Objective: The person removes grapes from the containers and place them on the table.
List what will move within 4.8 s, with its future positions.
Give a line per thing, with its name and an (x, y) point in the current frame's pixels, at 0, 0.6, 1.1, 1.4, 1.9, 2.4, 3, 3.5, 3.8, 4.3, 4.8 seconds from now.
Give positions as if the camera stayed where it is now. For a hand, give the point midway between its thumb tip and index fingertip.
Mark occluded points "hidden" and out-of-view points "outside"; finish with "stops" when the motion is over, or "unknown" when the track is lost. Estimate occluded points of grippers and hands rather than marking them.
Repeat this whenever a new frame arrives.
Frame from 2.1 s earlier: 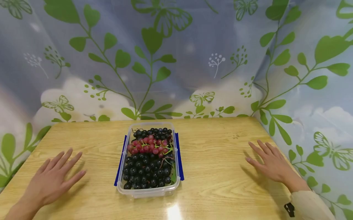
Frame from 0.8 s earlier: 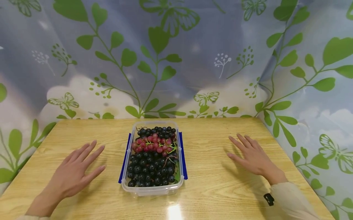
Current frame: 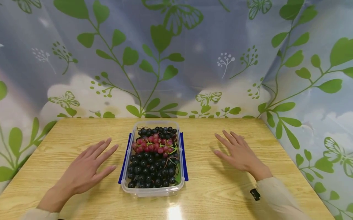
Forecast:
left hand: (120, 154) (127, 153) (130, 154) (134, 154) unknown
right hand: (214, 142) (197, 135) unknown

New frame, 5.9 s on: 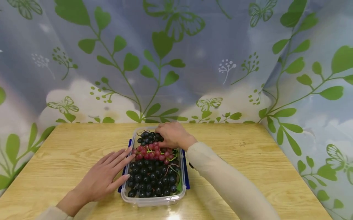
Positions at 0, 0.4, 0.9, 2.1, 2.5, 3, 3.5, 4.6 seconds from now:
small bunch of black grapes: (156, 137) (158, 134) (167, 138) (180, 133) (196, 135) (198, 150) (195, 160) (192, 164)
right hand: (157, 137) (159, 132) (169, 137) (182, 132) (196, 133) (200, 145) (196, 153) (197, 158)

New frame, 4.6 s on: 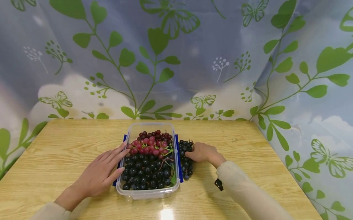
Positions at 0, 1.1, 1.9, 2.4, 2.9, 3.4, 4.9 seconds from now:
bunch of light red grapes: (148, 147) (148, 147) (148, 147) (148, 147) (145, 147) (145, 146) (161, 129)
right hand: (191, 154) (184, 135) (155, 138) (148, 142) (146, 145) (145, 145) (160, 128)

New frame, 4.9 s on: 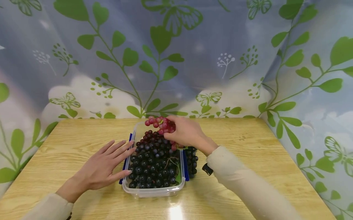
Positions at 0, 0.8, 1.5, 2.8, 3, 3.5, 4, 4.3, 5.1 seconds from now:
bunch of light red grapes: (165, 128) (205, 132) (207, 156) (201, 159) stops
right hand: (165, 127) (200, 131) (205, 151) (203, 139) (201, 136) (191, 136) (176, 136) (168, 137) (158, 140)

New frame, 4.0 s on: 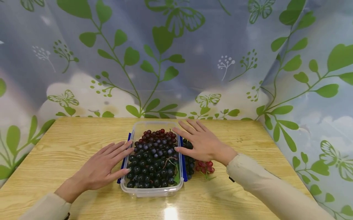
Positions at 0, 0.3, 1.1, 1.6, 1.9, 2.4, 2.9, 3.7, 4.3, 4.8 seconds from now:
bunch of dark purple grapes: (156, 145) (156, 145) (156, 145) (156, 145) (156, 145) (153, 148) (154, 147) (159, 140) (169, 128) (191, 125)
right hand: (175, 136) (167, 137) (157, 140) (156, 143) (157, 145) (157, 145) (156, 142) (160, 132) (171, 119) (193, 117)

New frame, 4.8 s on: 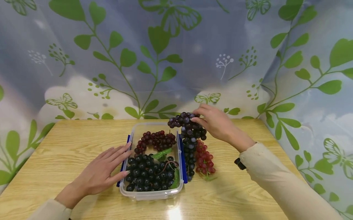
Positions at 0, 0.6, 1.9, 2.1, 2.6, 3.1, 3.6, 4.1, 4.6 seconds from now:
bunch of dark purple grapes: (189, 126) (216, 137) (220, 153) (219, 152) (219, 153) (216, 157) stops
right hand: (191, 118) (217, 129) (218, 142) (217, 143) (217, 140) (215, 133) (199, 127) (181, 125) (166, 124)

